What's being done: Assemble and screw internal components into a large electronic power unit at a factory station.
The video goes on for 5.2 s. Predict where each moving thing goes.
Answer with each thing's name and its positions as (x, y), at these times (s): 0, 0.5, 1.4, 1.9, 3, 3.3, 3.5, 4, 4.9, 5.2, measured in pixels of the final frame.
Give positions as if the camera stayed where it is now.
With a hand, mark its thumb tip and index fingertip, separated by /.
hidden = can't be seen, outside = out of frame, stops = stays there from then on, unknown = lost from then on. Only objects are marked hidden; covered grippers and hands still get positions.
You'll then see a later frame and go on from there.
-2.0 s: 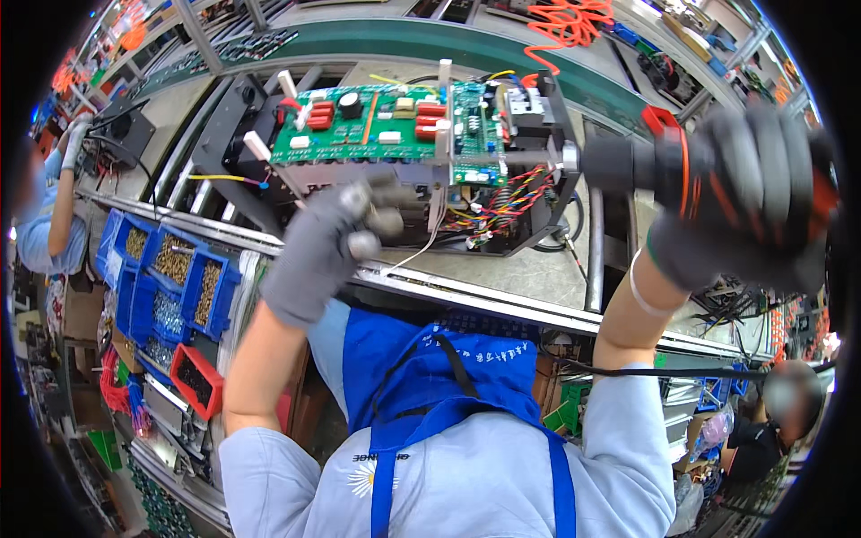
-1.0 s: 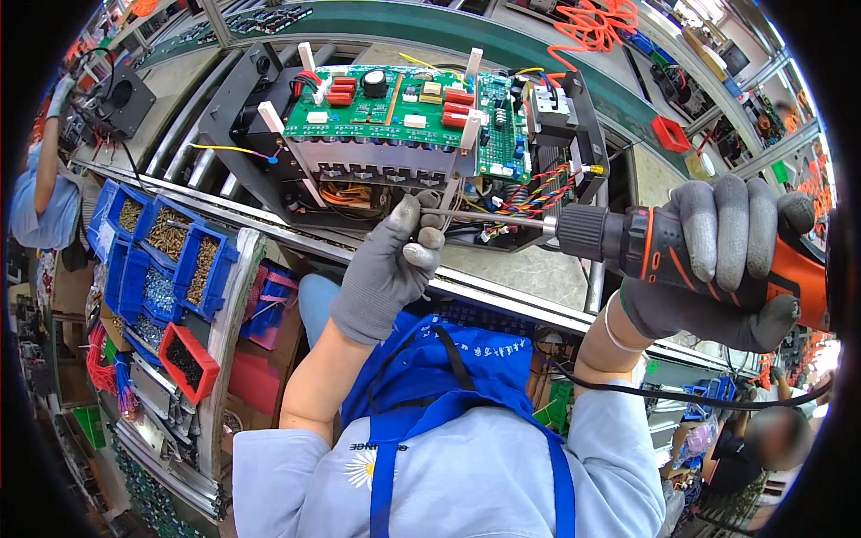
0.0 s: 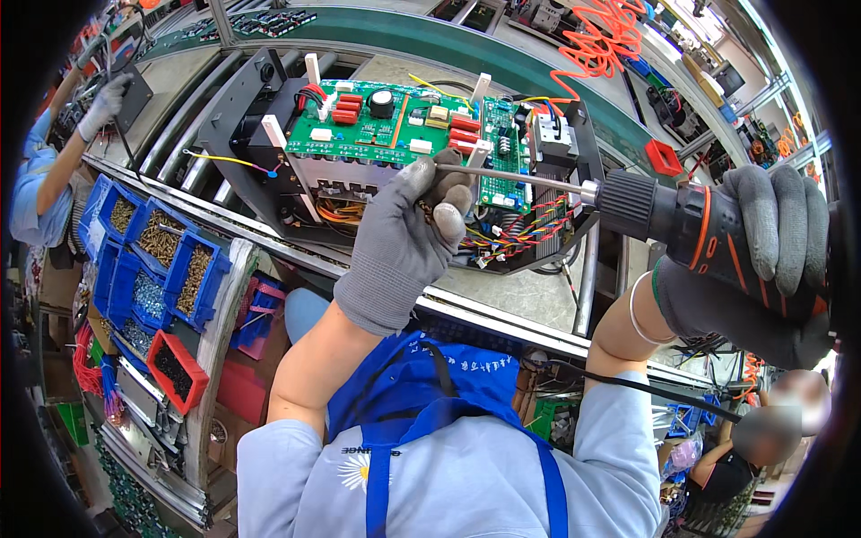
orange and black cordless screwdriver: (720, 234) (686, 41) (578, 12) (544, 13) (698, 319) (699, 313) (702, 279) outside outside outside
left hand: (411, 160)/(445, 155) (391, 287)/(412, 269) (365, 307)/(376, 301) (373, 311)/(383, 303) (398, 239)/(422, 248) (405, 232)/(430, 238) (410, 219)/(453, 235) (410, 266)/(444, 279) (407, 278)/(431, 286) (406, 278)/(431, 287)
right hand: (801, 338)/(822, 283) (734, 17)/outside outside outside unknown

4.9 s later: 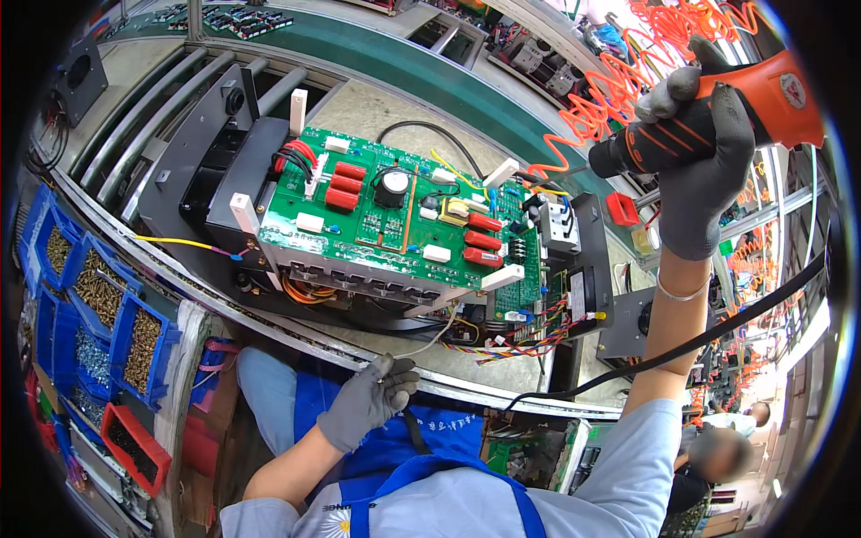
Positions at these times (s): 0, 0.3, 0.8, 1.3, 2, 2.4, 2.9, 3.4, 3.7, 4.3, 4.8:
orange and black cordless screwdriver: (693, 130) (687, 115) (675, 96) (667, 78) (650, 96) (672, 268) (632, 443) (591, 424) (587, 447) stops
left hand: (381, 357)/(406, 364) (380, 357)/(406, 365) (381, 356)/(406, 364) (383, 356)/(407, 364) (374, 372)/(396, 379) (375, 387)/(398, 391) (413, 401)/(430, 408) (325, 384)/(345, 383) (276, 393)/(286, 367) (105, 406)/(110, 400) (41, 245)/(33, 252)
right hand: (720, 98)/(689, 47) (715, 77)/(683, 37) (699, 57)/(665, 19) (685, 39)/(657, 13) (681, 38)/(656, 39) unknown

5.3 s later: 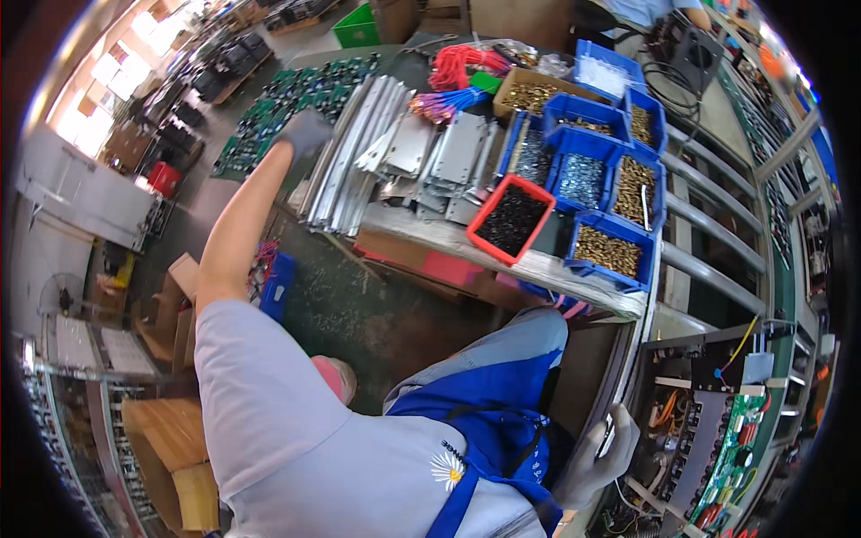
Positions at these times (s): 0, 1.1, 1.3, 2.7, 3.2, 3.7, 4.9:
open power unit with green circuit board: (706, 437) (706, 437) (706, 437) (706, 437) (706, 437) (706, 437) (693, 449)
long silver metal rail: hidden (333, 133) (332, 136) (326, 126) (477, 287) (565, 497) (568, 498)
long silver metal rail: hidden (337, 137) (335, 140) (327, 130) (459, 279) (562, 496) (565, 497)
left hand: (342, 128)/(323, 134) (311, 183)/(301, 189) (308, 182)/(294, 186) (293, 146)/(295, 153) (490, 383)/(501, 354) (612, 365)/(636, 333) (676, 345)/(685, 343)
right hand: (607, 428)/(620, 411) (582, 435)/(590, 420) (577, 434)/(586, 418) (576, 439)/(584, 425) (514, 386)/(553, 345) (559, 532)/(573, 527) (552, 527)/(574, 521)

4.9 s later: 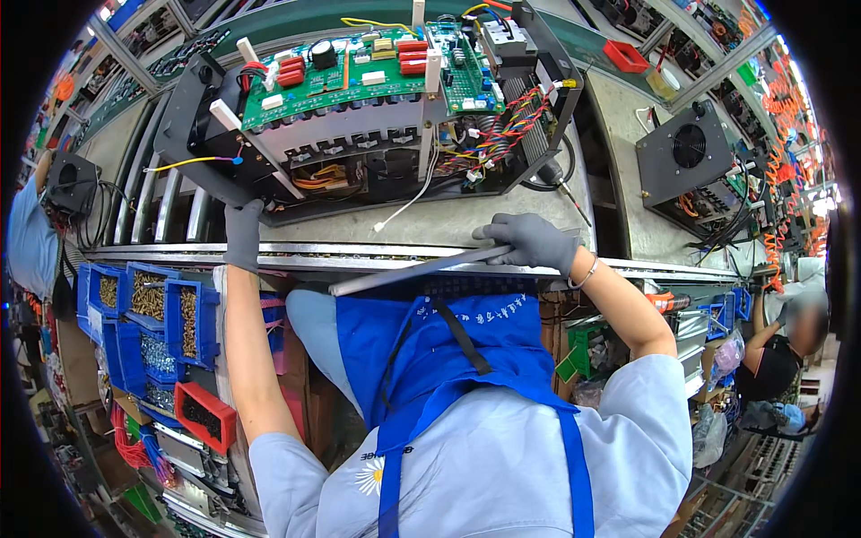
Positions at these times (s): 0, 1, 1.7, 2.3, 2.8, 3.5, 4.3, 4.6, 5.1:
long silver metal rail: (451, 261) (465, 220) (461, 213) (336, 331) (348, 61) (372, 48) outside outside outside
long silver metal rail: (451, 265) (459, 225) stops
left hand: (259, 199)/(257, 187) (453, 240)/(465, 221) (452, 237)/(468, 216) (328, 324)/(333, 301) (338, 83)/(334, 45) (383, 70)/(382, 46) outside (219, 65)/(232, 52) (230, 78)/(236, 68)
right hand: (494, 262)/(482, 237) (484, 221)/(487, 212) (492, 212)/(491, 208) (592, 159)/(585, 133) (529, 100)/(560, 71) (553, 96)/(552, 94) outside outside/(525, 3) (497, 4)/(518, 11)

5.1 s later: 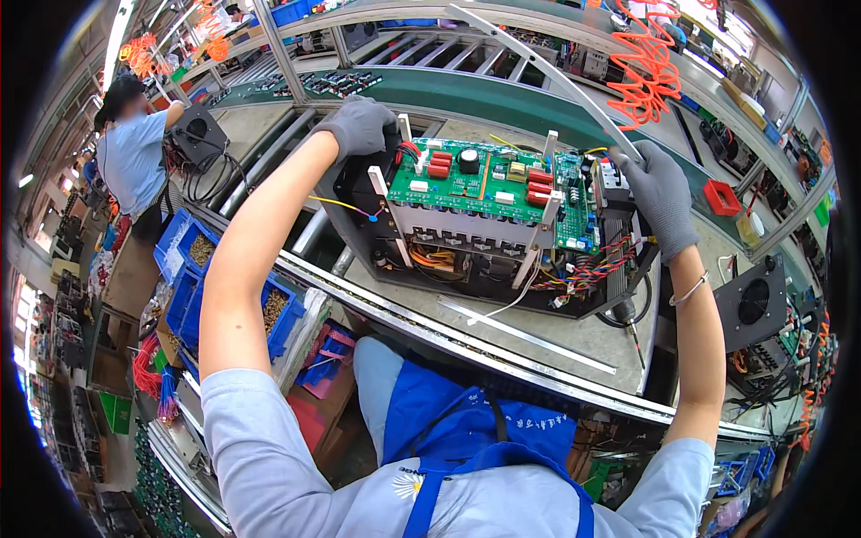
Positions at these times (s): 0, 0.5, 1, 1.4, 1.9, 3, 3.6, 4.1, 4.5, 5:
long silver metal rail: (554, 77) (618, 70) (598, 64) (480, 130) (503, 184) (486, 168) (495, 202) (483, 173) (475, 178) (477, 178)
left hand: (381, 140)/(387, 132) (351, 109)/(369, 104) (335, 136)/(350, 110) (356, 182)/(343, 150) (370, 190)/(347, 155) (318, 199)/(284, 166) (246, 291)/(248, 278) (251, 291)/(248, 285) (237, 288)/(239, 283) (204, 245)/(211, 237)
right hand: (614, 152)/(631, 158) (629, 146)/(629, 163) (616, 140)/(622, 153) (587, 193)/(591, 179) (546, 209)/(559, 187) (531, 199)/(532, 158) (495, 219)/(498, 195) (488, 194)/(500, 172) (470, 190)/(481, 170) (482, 183)/(473, 140)

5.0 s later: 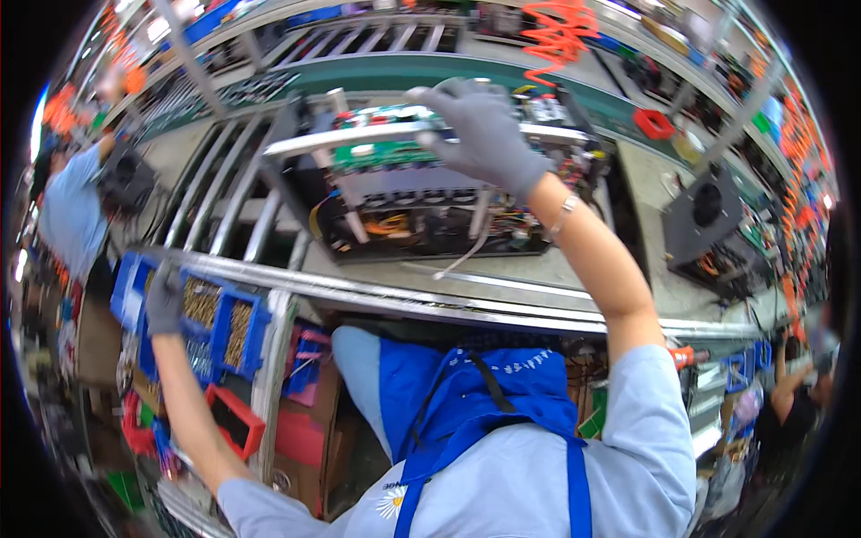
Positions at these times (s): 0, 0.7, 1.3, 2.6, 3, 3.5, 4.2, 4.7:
long silver metal rail: (424, 130) (438, 127) (432, 124) (449, 122) (461, 120) (442, 127) (446, 127) (469, 119)
small brass screw: hidden hidden hidden (340, 72) (435, 105) (498, 131) (499, 128) hidden
left hand: (163, 269)/(168, 258) (332, 124)/(334, 117) (314, 139)/(319, 125) (327, 70)/(337, 65) (424, 122)/(408, 70) (488, 138)/(500, 113) (488, 136)/(499, 112) (495, 135)/(497, 108)
right hand: (431, 132)/(416, 94) (341, 147)/(349, 126) (327, 158)/(331, 148) (347, 81)/(346, 72) (440, 118)/(441, 107) (506, 150)/(514, 145) (503, 137)/(520, 135) (618, 142)/(631, 131)

